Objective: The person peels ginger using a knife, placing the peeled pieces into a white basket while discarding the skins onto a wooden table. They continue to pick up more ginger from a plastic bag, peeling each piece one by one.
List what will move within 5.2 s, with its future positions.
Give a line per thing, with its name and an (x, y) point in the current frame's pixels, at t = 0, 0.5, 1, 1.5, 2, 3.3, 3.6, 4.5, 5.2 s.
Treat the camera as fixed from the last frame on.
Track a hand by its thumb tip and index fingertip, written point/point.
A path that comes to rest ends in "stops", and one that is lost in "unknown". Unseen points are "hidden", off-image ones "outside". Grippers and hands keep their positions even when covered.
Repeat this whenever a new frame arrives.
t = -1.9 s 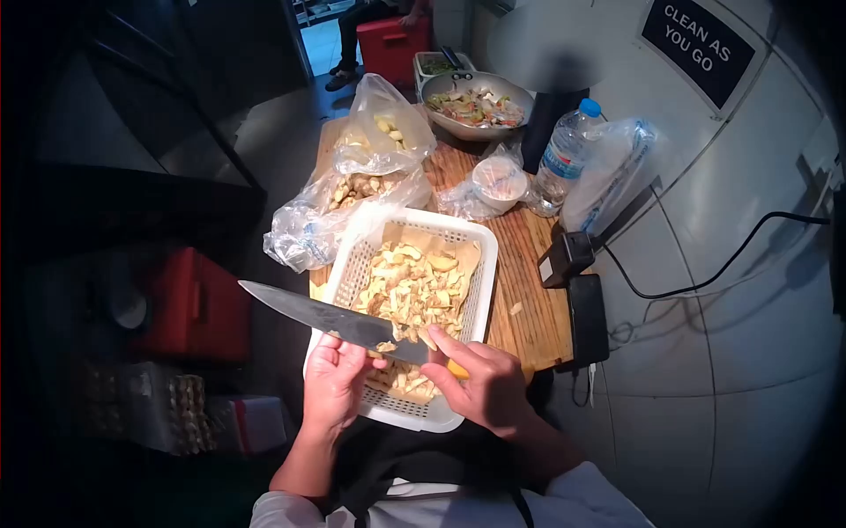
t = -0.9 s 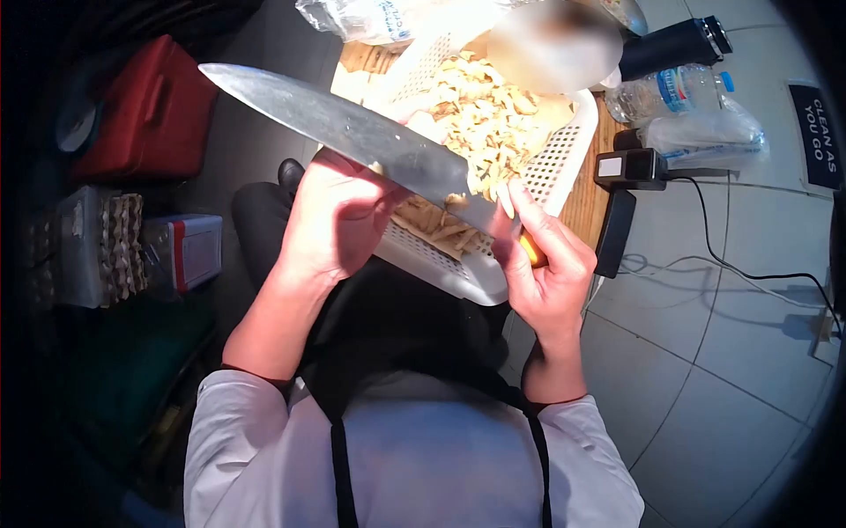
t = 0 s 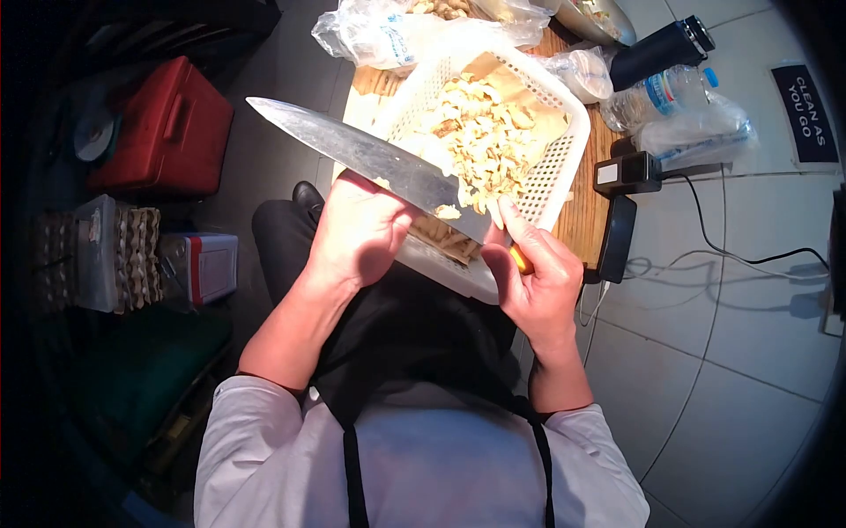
large knife with yellow handle: (403, 174) (468, 110) (411, 171) (463, 127) (430, 153) (493, 135) (493, 141) (473, 141) (509, 124)
small peeled ginger piece: (423, 150) (435, 175) (427, 159) (419, 143) hidden (549, 0) hidden hidden hidden
left hand: (417, 198)/(429, 163) (431, 181)/(440, 154) (426, 194)/(445, 162) (415, 134)/(415, 114) (403, 141)/(400, 113) (544, 13)/outside outside (435, 5)/outside outside
right hand: (479, 247)/(504, 199) (529, 207)/(540, 172) (487, 234)/(507, 191) (528, 214)/(540, 177) (506, 234)/(525, 194) (516, 183)/(533, 153) (516, 187)/(533, 154) (506, 191)/(527, 154) (539, 182)/(549, 160)

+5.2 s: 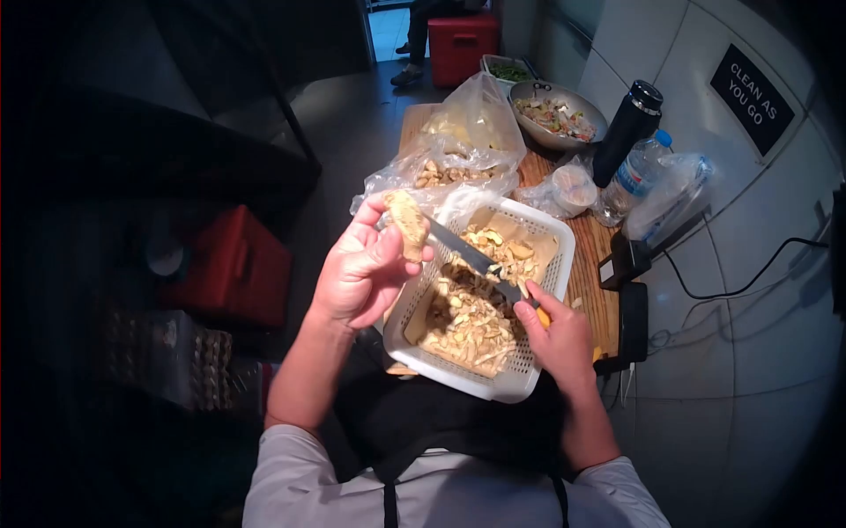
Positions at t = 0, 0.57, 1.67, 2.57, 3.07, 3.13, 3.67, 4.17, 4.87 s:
large knife with yellow handle: (492, 269) (474, 267) (430, 300) (436, 298) (442, 303) (443, 304) (454, 279) (457, 303) (452, 297)
knobby ginger piece: (408, 224) (406, 265) (410, 267) (430, 272) (438, 275) (441, 277) (481, 326) (454, 321) (470, 329)
left hand: (386, 227)/(400, 194) (395, 263)/(395, 252) (413, 278)/(397, 247) (439, 291)/(435, 269) (445, 293)/(439, 259) (449, 295)/(442, 261) (477, 324)/(483, 304) (451, 304)/(459, 290) (466, 315)/(474, 311)
right hand: (519, 307)/(530, 286) (510, 316)/(522, 289) (481, 346)/(492, 310) (488, 344)/(499, 308) (493, 346)/(503, 314) (495, 348)/(505, 315) (495, 322)/(504, 294) (506, 346)/(516, 316) (501, 342)/(511, 310)

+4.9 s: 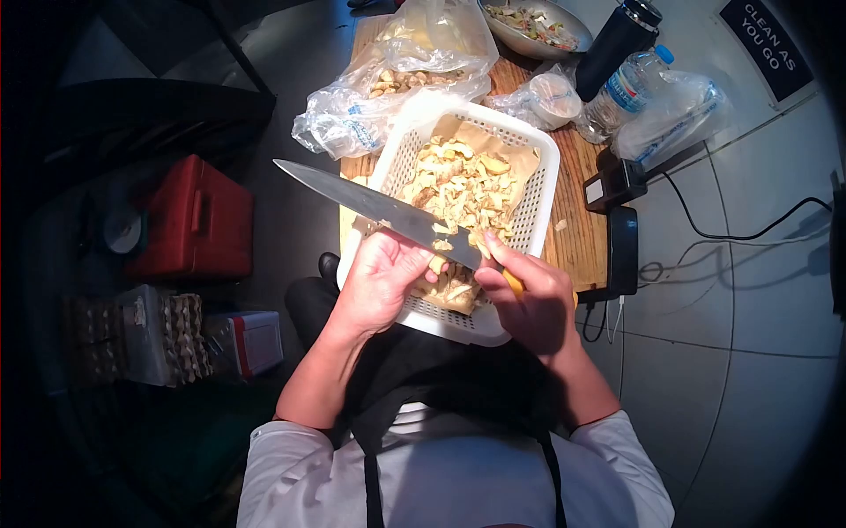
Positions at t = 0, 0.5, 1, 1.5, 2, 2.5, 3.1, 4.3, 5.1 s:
large knife with yellow handle: (412, 224) (413, 230) (415, 220) (411, 229) (427, 191) (412, 217) (400, 236) (395, 225) (405, 222)
knobby ginger piece: (438, 264) (420, 261) (415, 235) (411, 210) (464, 271) (435, 240) (402, 202) stops
left hand: (431, 246)/(442, 240) (419, 235)/(422, 213) (421, 235)/(429, 216) (425, 233)/(422, 211) (459, 273)/(460, 256) (407, 226)/(407, 191) (388, 198)/(398, 167) (411, 230)/(410, 194) (401, 221)/(401, 190)
right hand: (478, 277)/(488, 237) (478, 281)/(488, 240) (481, 276)/(490, 237) (480, 284)/(489, 244) (481, 254)/(488, 222) (484, 274)/(493, 234) (478, 289)/(491, 245) (465, 278)/(476, 238) (476, 273)/(484, 236)

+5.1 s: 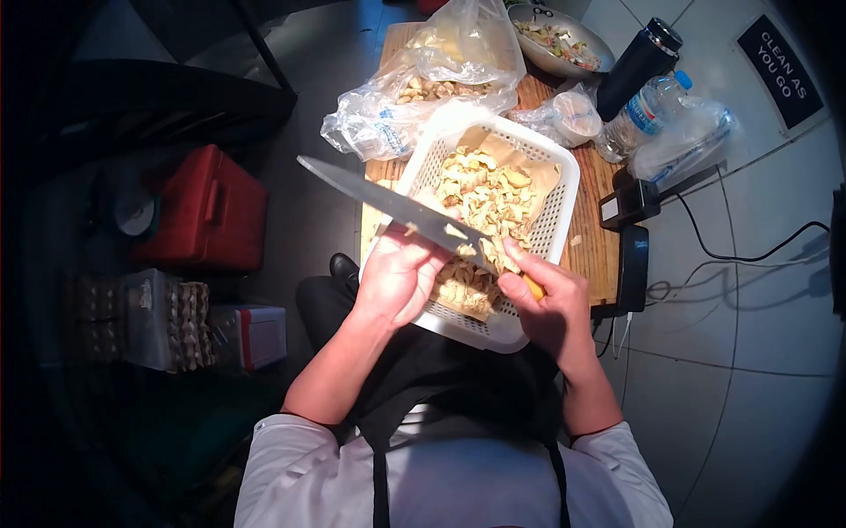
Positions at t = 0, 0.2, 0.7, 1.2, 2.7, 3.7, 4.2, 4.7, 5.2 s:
large knife with yellow handle: (434, 226) (425, 244) (430, 237) (422, 233) (428, 226) (440, 240) (434, 222) (440, 237) (466, 193)
knobby ginger piece: (431, 205) (425, 206) (425, 202) (424, 206) (447, 218) (442, 216) (469, 273) (444, 214) (470, 248)
left hand: (430, 225)/(430, 195) (420, 208)/(418, 177) (421, 213)/(409, 180) (424, 227)/(415, 187) (430, 226)/(423, 192) (440, 236)/(445, 208) (465, 264)/(477, 254) (444, 235)/(446, 200) (460, 250)/(472, 228)
right hand: (499, 279)/(509, 245) (492, 295)/(504, 256) (495, 290)/(511, 248) (486, 286)/(502, 245) (490, 281)/(507, 242) (504, 292)/(518, 250) (496, 275)/(508, 238) (500, 285)/(512, 247) (516, 254)/(526, 224)

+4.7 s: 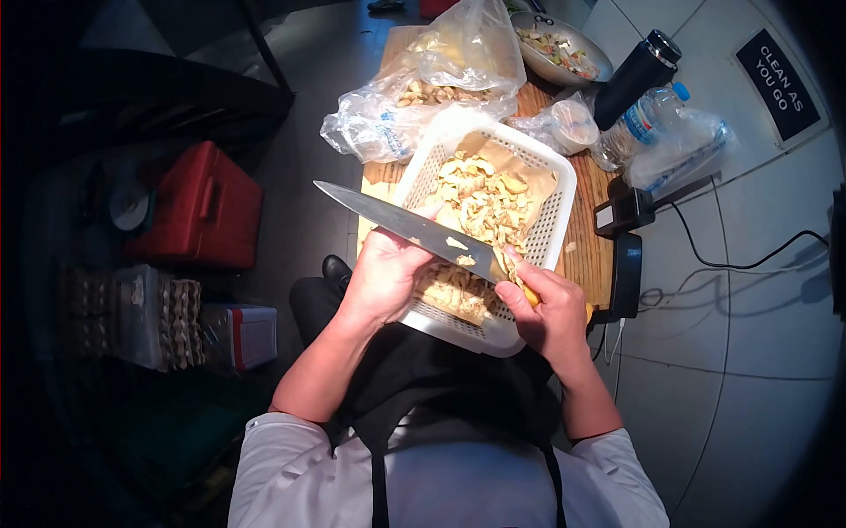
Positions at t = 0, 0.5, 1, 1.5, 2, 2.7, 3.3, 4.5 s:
large knife with yellow handle: (439, 240) (466, 198) (435, 237) (452, 215) (471, 199) (460, 200) (451, 215) (454, 201)
knobby ginger piece: (444, 218) (469, 252) (437, 212) (464, 255) (433, 237) (424, 222) (419, 225) (465, 245)
left hand: (444, 239)/(446, 204) (460, 253)/(472, 233) (443, 235)/(445, 210) (451, 261)/(461, 234) (412, 217)/(442, 203) (392, 201)/(428, 192) (407, 219)/(413, 198) (455, 250)/(461, 224)
right hand: (498, 289)/(510, 251) (514, 259)/(524, 229) (496, 293)/(509, 252) (504, 272)/(515, 241) (521, 265)/(527, 238) (517, 268)/(524, 240) (509, 276)/(518, 243) (511, 266)/(521, 236)

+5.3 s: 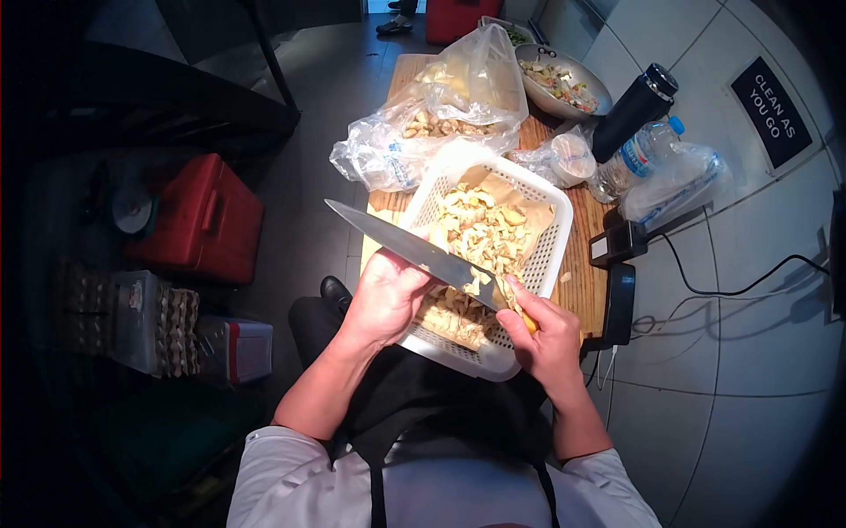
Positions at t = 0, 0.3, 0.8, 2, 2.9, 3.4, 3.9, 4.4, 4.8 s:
knobby ginger piece: (434, 242) (456, 282) (429, 236) hidden hidden hidden (441, 258) (425, 246) hidden
left hand: (437, 261)/(443, 229) (446, 276)/(454, 259) (434, 256)/(439, 234) (434, 261)/(434, 239) (434, 262)/(437, 254) (440, 263)/(444, 258) (438, 267)/(444, 257) (422, 260)/(424, 240) (425, 253)/(431, 234)
right hand: (497, 317)/(513, 280) (502, 306)/(517, 271) (504, 315)/(518, 278) (506, 317)/(516, 284) (499, 322)/(507, 290) (499, 320)/(507, 288) (498, 325)/(508, 291) (498, 333)/(512, 293) (506, 334)/(518, 300)

